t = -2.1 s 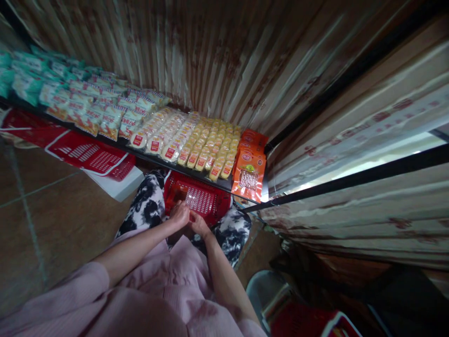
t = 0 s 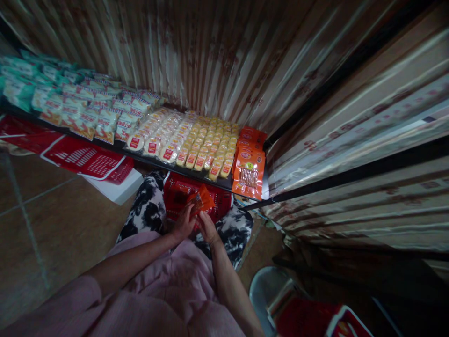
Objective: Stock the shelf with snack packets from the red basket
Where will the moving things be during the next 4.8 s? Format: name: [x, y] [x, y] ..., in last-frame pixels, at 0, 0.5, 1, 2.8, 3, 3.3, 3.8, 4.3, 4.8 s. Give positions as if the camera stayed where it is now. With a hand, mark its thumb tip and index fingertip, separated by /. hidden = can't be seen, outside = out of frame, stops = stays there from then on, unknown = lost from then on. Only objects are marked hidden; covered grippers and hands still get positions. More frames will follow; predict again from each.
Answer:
orange snack packet: [201, 202] [189, 210] [189, 209] [196, 215] [199, 211] [198, 206] [194, 204] [192, 207] [189, 207]
left hand: [194, 216]/[195, 206] [186, 206]/[190, 206] [184, 202]/[185, 207] [184, 208]/[188, 209] [184, 209]/[187, 208] [188, 215]/[190, 212] [184, 211]/[184, 209] [179, 208]/[180, 207] [176, 199]/[176, 199]
right hand: [200, 212]/[197, 211] [197, 212]/[194, 205] [198, 211]/[199, 205] [208, 206]/[205, 206] unknown

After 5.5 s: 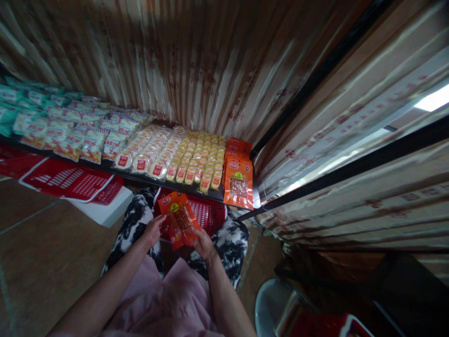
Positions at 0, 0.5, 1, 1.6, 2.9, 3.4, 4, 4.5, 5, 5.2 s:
orange snack packet: [179, 220] [181, 224] [182, 224] [181, 225] [175, 225] [177, 226] [181, 224] [186, 227] stops
left hand: [168, 218]/[165, 217] [169, 219]/[168, 219] [170, 221]/[168, 218] [174, 220]/[175, 219] [170, 226]/[175, 222] [172, 227]/[180, 223] [177, 224]/[183, 222] [184, 235]/[185, 222] [179, 226]/[175, 226] [180, 226]/[176, 228]

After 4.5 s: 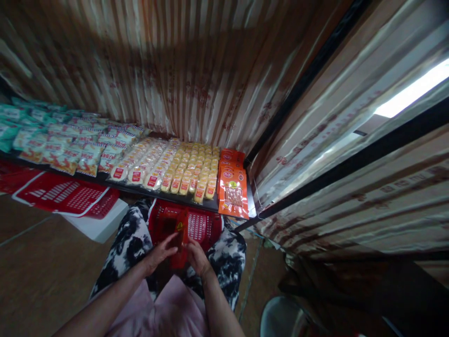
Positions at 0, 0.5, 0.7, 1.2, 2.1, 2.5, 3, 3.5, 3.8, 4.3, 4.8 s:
orange snack packet: [180, 239] [180, 238] [181, 237] [191, 236] [229, 211] [231, 204] [232, 202] [232, 196] [232, 195] [232, 193] [233, 191]
left hand: [178, 248]/[180, 234] [173, 239]/[170, 239] [174, 239]/[171, 240] [184, 242]/[185, 237] [218, 212]/[217, 202] [224, 209]/[224, 202] [227, 211]/[229, 206] [233, 225]/[232, 207] [230, 222]/[231, 205] [232, 219]/[232, 203] [233, 219]/[233, 203]
right hand: [183, 246]/[180, 237] [188, 241]/[185, 237] [190, 241]/[186, 237] [201, 243]/[196, 241] unknown

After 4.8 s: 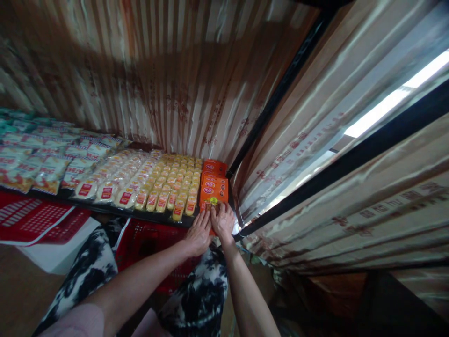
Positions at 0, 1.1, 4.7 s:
left hand: [213, 236]/[213, 218] [193, 248]/[203, 233] [158, 264]/[161, 244]
right hand: [214, 207]/[218, 203] [205, 218]/[203, 209] [164, 262]/[167, 268]

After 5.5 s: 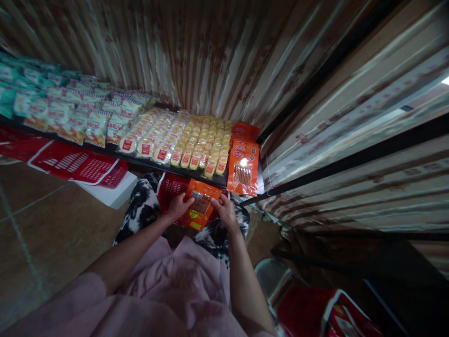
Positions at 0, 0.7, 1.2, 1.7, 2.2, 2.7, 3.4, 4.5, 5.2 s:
orange snack packet: [199, 203] [215, 192] [205, 195] [194, 200] [195, 210] [197, 212] [196, 214] [196, 203] [187, 195]
left hand: [193, 199]/[190, 201] [195, 193]/[197, 189] [203, 208]/[207, 215] [187, 199]/[186, 198] [191, 197]/[191, 199] [193, 194]/[193, 194] [191, 192]/[190, 198] [188, 205]/[186, 198] [194, 204]/[193, 201]
right hand: [212, 199]/[210, 196] [219, 202]/[219, 206] [211, 208]/[211, 213] [215, 210]/[213, 208] [208, 203]/[204, 206] [211, 205]/[207, 206] [210, 203]/[206, 203] [202, 207]/[201, 200] [188, 213]/[186, 204]

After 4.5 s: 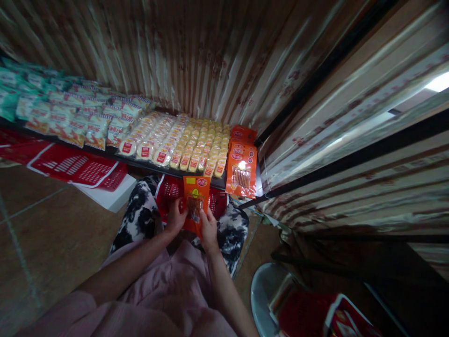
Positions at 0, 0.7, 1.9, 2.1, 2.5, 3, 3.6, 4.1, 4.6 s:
orange snack packet: [195, 205] [186, 197] [192, 217] [194, 215] [188, 204] [190, 200] [208, 197] [233, 188] [244, 177]
left hand: [187, 208]/[185, 200] [193, 206]/[192, 203] [191, 208]/[191, 207] [190, 207]/[191, 206] [184, 198]/[184, 194] [187, 205]/[187, 199] [204, 209]/[202, 203] [228, 198]/[225, 193] [238, 188]/[234, 175]
right hand: [201, 209]/[200, 202] [187, 215]/[185, 206] [205, 206]/[204, 204] [206, 205]/[206, 203] [199, 214]/[199, 209] [201, 215]/[199, 209] [219, 210]/[215, 208] [245, 203]/[243, 200] [256, 189]/[250, 189]

